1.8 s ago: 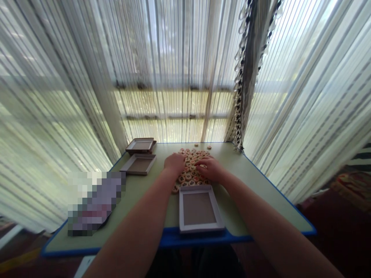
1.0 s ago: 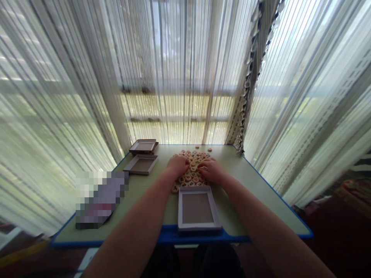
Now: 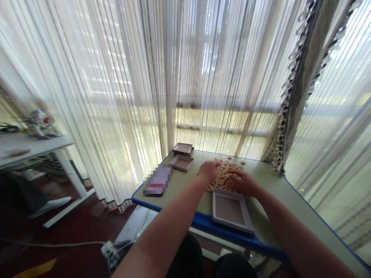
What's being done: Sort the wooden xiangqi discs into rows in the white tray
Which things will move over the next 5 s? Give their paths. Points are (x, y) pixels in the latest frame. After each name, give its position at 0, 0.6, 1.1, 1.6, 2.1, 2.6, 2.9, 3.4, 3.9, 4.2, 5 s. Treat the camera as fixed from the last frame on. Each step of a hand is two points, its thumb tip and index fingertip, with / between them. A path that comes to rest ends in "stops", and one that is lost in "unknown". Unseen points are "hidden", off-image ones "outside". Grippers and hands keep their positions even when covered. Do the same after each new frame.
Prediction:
left hand: (219, 164)/(220, 164) (212, 159)/(213, 158) (216, 161)/(215, 161) (213, 159)/(214, 157) (213, 160)/(216, 160) (210, 158)/(213, 159) (209, 160)/(212, 160) (209, 160)/(212, 161) (213, 160)/(215, 162) (215, 160)/(218, 161) (216, 160)/(218, 160)
right hand: (230, 175)/(227, 172) (226, 167)/(224, 166) (223, 166)/(223, 167) (223, 168)/(225, 169) (226, 167)/(222, 166) (224, 163)/(223, 162) (223, 165)/(224, 163) (226, 168)/(223, 166) (240, 165)/(238, 162) stops

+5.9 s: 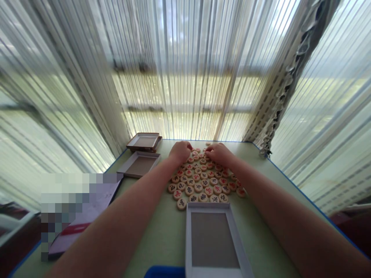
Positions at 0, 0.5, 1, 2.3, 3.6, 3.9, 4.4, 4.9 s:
round wooden xiangqi disc: hidden hidden hidden (202, 147) (196, 203) (191, 219) (193, 215) (193, 218)
round wooden xiangqi disc: hidden hidden hidden (198, 147) (183, 183) (186, 203) (188, 202) hidden
left hand: (187, 150)/(192, 149) (187, 150)/(192, 150) (199, 149)/(199, 146) (200, 149)/(200, 146) (184, 187)/(188, 184) (191, 210)/(183, 209) (191, 212)/(187, 209) (188, 192)/(190, 192)
right hand: (206, 152)/(206, 152) (206, 153)/(205, 149) (204, 148)/(205, 144) (203, 150)/(201, 145) (199, 217)/(196, 204) (196, 228)/(193, 216) stops

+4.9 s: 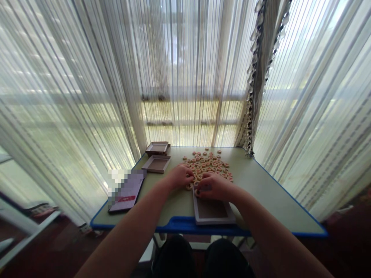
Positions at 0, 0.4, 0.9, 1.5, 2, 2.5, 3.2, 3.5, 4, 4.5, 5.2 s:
round wooden xiangqi disc: (197, 191) (198, 192) (209, 194) (215, 191) (220, 189) (221, 192) (221, 192) (221, 192) (213, 196) (212, 194) (217, 188)
round wooden xiangqi disc: hidden hidden hidden hidden (193, 172) (209, 174) (219, 178) (218, 182) (214, 199) (215, 202) (218, 198)
left hand: (193, 178)/(195, 179) (195, 179)/(196, 179) (196, 182)/(198, 180) (191, 176)/(195, 169) (194, 175)/(196, 171) (209, 179)/(208, 171) (196, 174)/(195, 171) (196, 190)/(194, 181) (190, 193)/(197, 192) (204, 175)/(207, 174) (210, 184)/(213, 183)
right hand: (200, 196)/(197, 191) (202, 197)/(200, 192) (212, 199)/(210, 197) (218, 196)/(213, 192) (219, 192)/(218, 191) (217, 181)/(215, 177) (221, 182)/(216, 174) (219, 186)/(214, 181) (217, 203)/(212, 196) (217, 204)/(215, 200) (216, 190)/(215, 190)

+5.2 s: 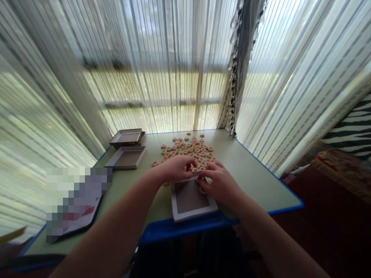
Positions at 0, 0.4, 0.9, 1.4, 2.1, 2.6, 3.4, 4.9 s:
round wooden xiangqi disc: hidden hidden hidden hidden hidden hidden (187, 159) (189, 146)
right hand: (200, 180)/(199, 180) (202, 187)/(201, 185) (204, 190)/(202, 186) (209, 175)/(206, 174) (205, 148)/(202, 145) (188, 160)/(185, 160) (197, 156)/(193, 157) (194, 153)/(192, 147)

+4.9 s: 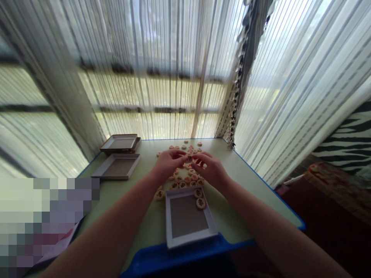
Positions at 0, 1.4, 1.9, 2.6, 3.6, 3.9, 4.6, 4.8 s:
round wooden xiangqi disc: (192, 161) (199, 189) stops
round wooden xiangqi disc: (188, 158) (193, 185) (193, 186) (189, 176) (189, 171) (185, 187) (198, 201) (198, 200)
left hand: (191, 158)/(188, 157) (194, 193)/(189, 189) (193, 196)/(189, 188) (188, 184)/(188, 182) (188, 175)/(191, 173) (186, 191)/(187, 188) (198, 208)/(199, 203) (197, 208)/(197, 204)
right hand: (193, 165)/(190, 159) (203, 196)/(199, 189) (203, 194)/(199, 189) (206, 186)/(200, 182) (206, 187)/(200, 181) (215, 202)/(209, 188) (206, 210)/(202, 205) (206, 210)/(202, 205)

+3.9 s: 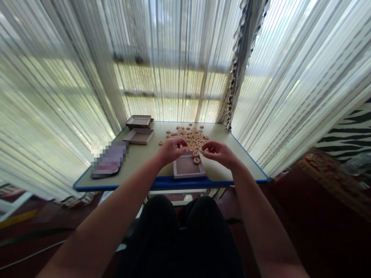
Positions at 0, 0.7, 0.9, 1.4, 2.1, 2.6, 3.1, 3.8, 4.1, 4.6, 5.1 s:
round wooden xiangqi disc: (185, 148) (194, 158) stops
left hand: (186, 147)/(187, 147) (193, 159)/(194, 158) (192, 159)/(193, 159) (193, 161)/(195, 161) (191, 158)/(194, 158) (191, 156)/(195, 157) (190, 156)/(194, 157) (185, 145)/(188, 146) (170, 123)/(172, 124) (169, 129)/(171, 128) (173, 135)/(175, 135)
right hand: (203, 152)/(201, 147) (199, 161)/(196, 158) (199, 161)/(196, 158) (199, 162)/(196, 158) (198, 161)/(197, 159) (198, 163)/(196, 164) (198, 164)/(196, 164) (200, 161)/(198, 162) (193, 141)/(188, 140) (183, 131)/(179, 131) (192, 133)/(190, 133)

